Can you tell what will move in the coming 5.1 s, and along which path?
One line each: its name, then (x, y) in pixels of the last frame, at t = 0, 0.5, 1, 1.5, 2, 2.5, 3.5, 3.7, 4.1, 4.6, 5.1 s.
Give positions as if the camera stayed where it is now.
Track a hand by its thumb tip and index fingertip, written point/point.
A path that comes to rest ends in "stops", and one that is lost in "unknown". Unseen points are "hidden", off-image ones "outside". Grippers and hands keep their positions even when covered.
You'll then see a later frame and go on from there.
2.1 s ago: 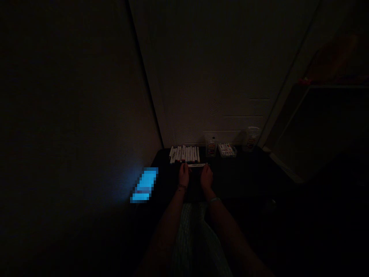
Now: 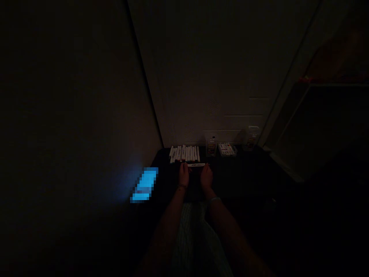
white marker pen: (195, 165) (197, 165) (204, 163) (223, 125) hidden hidden hidden hidden hidden hidden hidden
white marker pen: (198, 153) (198, 153) (198, 153) (198, 153) (198, 153) (198, 153) (198, 153) (198, 153) (201, 154) (198, 165) (193, 166)
left hand: (187, 164)/(189, 166) (189, 165)/(191, 166) (196, 167)/(198, 165) (193, 165)/(196, 167) (193, 165)/(196, 168) (194, 165)/(196, 169) (191, 165)/(195, 169) (191, 165)/(195, 169) (188, 164)/(195, 168) (184, 164)/(183, 161) (185, 166)/(185, 164)
right hand: (207, 165)/(202, 167) (204, 164)/(202, 167) (200, 165)/(199, 165) (227, 131)/(226, 132) (219, 130)/(219, 130) unknown

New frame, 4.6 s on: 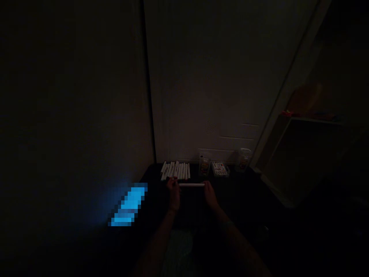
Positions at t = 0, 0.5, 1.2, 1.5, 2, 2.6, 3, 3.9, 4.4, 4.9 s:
left hand: (177, 182)/(176, 179) (178, 185)/(177, 182) (180, 184)/(181, 184) stops
right hand: (207, 183)/(202, 184) (201, 182)/(197, 185) (202, 182)/(198, 186) (202, 182)/(199, 185) (202, 182)/(198, 186) (200, 183)/(198, 186) stops

